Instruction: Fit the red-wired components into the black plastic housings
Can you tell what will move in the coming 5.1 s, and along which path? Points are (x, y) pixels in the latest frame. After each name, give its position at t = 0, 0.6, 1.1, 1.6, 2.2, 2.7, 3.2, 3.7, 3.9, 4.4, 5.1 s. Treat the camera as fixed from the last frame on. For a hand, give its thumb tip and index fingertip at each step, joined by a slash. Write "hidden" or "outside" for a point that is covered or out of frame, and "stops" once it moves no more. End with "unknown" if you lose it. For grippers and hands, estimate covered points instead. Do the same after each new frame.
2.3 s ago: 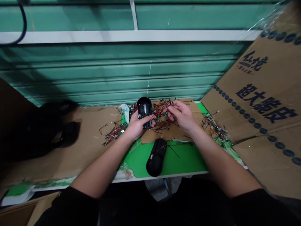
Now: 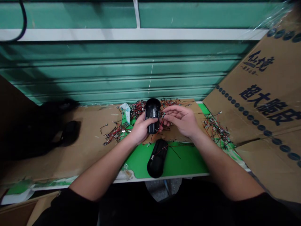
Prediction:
black plastic housing: (152, 115) (155, 115) (156, 115) (157, 116) (158, 116) (161, 118) (190, 143) (189, 149) stops
black plastic housing: (70, 133) (70, 133) (70, 133) (70, 133) (70, 133) (70, 133) (76, 121) (81, 111) (131, 98) (164, 118) (151, 114)
red-wired component: (162, 117) (160, 118) (160, 119) (161, 121) (162, 123) (165, 123) hidden hidden hidden hidden hidden
left hand: (159, 119)/(157, 116) (165, 126)/(157, 115) (164, 127)/(157, 115) (163, 128)/(158, 116) (162, 129)/(158, 117) (165, 135)/(162, 116) (107, 110)/(97, 107) (103, 107)/(102, 103) (133, 111)/(142, 101) (160, 127)/(165, 114) (158, 117)/(153, 115)
right hand: (164, 117)/(163, 112) (161, 117)/(162, 115) (161, 117)/(160, 117) (160, 119)/(164, 119) (160, 119)/(165, 115) (165, 117)/(165, 112) (186, 139)/(191, 137) (187, 135)/(182, 133) (173, 113)/(173, 110) (163, 115)/(164, 112) (168, 117)/(168, 113)

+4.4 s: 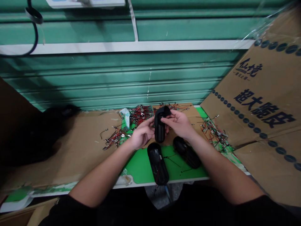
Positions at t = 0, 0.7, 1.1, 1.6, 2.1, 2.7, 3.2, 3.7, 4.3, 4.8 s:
black plastic housing: (161, 123) (149, 119) (148, 119) (147, 119) (149, 119) (148, 120) stops
red-wired component: hidden (167, 118) (171, 109) (177, 108) (168, 119) (167, 118) (163, 121) stops
left hand: (158, 131)/(163, 118) (157, 122)/(152, 119) (156, 121)/(151, 118) (156, 121)/(150, 118) (157, 121)/(153, 118) (158, 128)/(156, 121) (164, 131)/(156, 123) (162, 129)/(155, 123) (160, 125)/(151, 119) (159, 123)/(152, 121)
right hand: (161, 120)/(162, 117) (167, 121)/(166, 117) (171, 110)/(173, 106) (177, 108)/(182, 101) (171, 119)/(168, 113) (169, 115)/(170, 112) (164, 120)/(167, 117) (159, 125)/(162, 120) (162, 122)/(164, 124) (160, 124)/(162, 126)

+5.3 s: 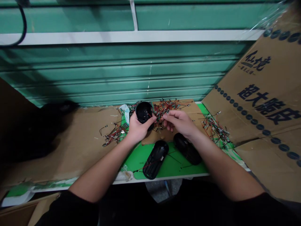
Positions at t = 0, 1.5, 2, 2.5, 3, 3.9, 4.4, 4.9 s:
black plastic housing: (144, 114) (145, 116) (145, 118) (151, 122) (151, 122) (150, 115) (145, 117) (146, 118)
red-wired component: (162, 117) (161, 122) (159, 121) (162, 119) (161, 120) (166, 113) (160, 123) (159, 125)
left hand: (158, 118)/(152, 115) (159, 118)/(150, 112) (160, 118)/(149, 115) (160, 126)/(153, 116) (160, 127)/(153, 116) (161, 120)/(153, 113) (159, 120)/(156, 114) (160, 123)/(156, 115)
right hand: (162, 116)/(164, 121) (160, 124)/(162, 122) (160, 123)/(162, 120) (163, 118)/(164, 118) (160, 120)/(162, 121) (166, 116)/(169, 118) (159, 131)/(161, 131) (158, 132)/(160, 131)

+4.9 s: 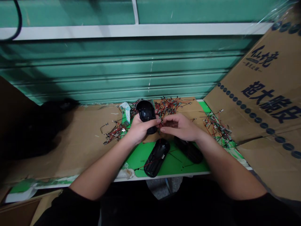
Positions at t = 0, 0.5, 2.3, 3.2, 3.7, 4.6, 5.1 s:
black plastic housing: (147, 116) (149, 116) (161, 118) (189, 147) stops
red-wired component: hidden hidden hidden hidden (157, 129) (164, 115) (178, 103)
left hand: (162, 121)/(157, 113) (162, 120)/(159, 115) (168, 132)/(162, 116) (159, 125)/(157, 125) (156, 131)/(161, 129) (160, 117)/(159, 114) unknown
right hand: (160, 130)/(161, 129) (163, 121)/(160, 116) (159, 120)/(161, 114) (189, 142)/(192, 135) (186, 120)/(186, 117) (167, 115)/(167, 113) (178, 103)/(181, 101)

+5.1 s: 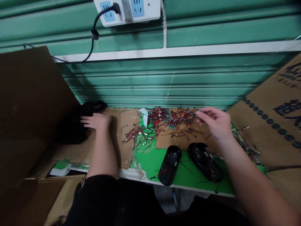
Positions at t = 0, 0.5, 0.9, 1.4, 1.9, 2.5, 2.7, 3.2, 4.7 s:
black plastic housing: (170, 165) (170, 165) (170, 165) (170, 165) (170, 165) (170, 165) (170, 165) (170, 165) (172, 159)
black plastic housing: hidden hidden hidden (113, 107) (164, 115) (176, 121) (176, 122) (178, 124) (174, 153)
black plastic housing: hidden (99, 116) (122, 107) (125, 107) stops
red-wired component: (195, 114) (197, 114) (196, 113) (197, 113) (190, 118) (182, 126) (181, 126) (181, 127) hidden
right hand: (195, 113)/(199, 112) (197, 112)/(200, 112) (196, 113)/(200, 113) (198, 113)/(200, 110) (190, 121)/(190, 115) (183, 124)/(182, 121) (183, 123)/(182, 121) (183, 124)/(181, 123) (197, 163)/(199, 152)

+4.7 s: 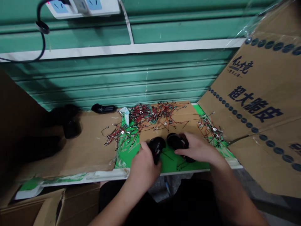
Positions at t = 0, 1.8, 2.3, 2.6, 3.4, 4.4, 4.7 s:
black plastic housing: (104, 109) (104, 109) (104, 109) (104, 109) (133, 109) (149, 124) (148, 122)
right hand: (176, 152)/(177, 141) (164, 159)/(163, 152) (162, 158)/(161, 154) (162, 157)/(162, 155) (179, 107)/(178, 107) (184, 108)/(183, 109) (189, 108)/(189, 109)

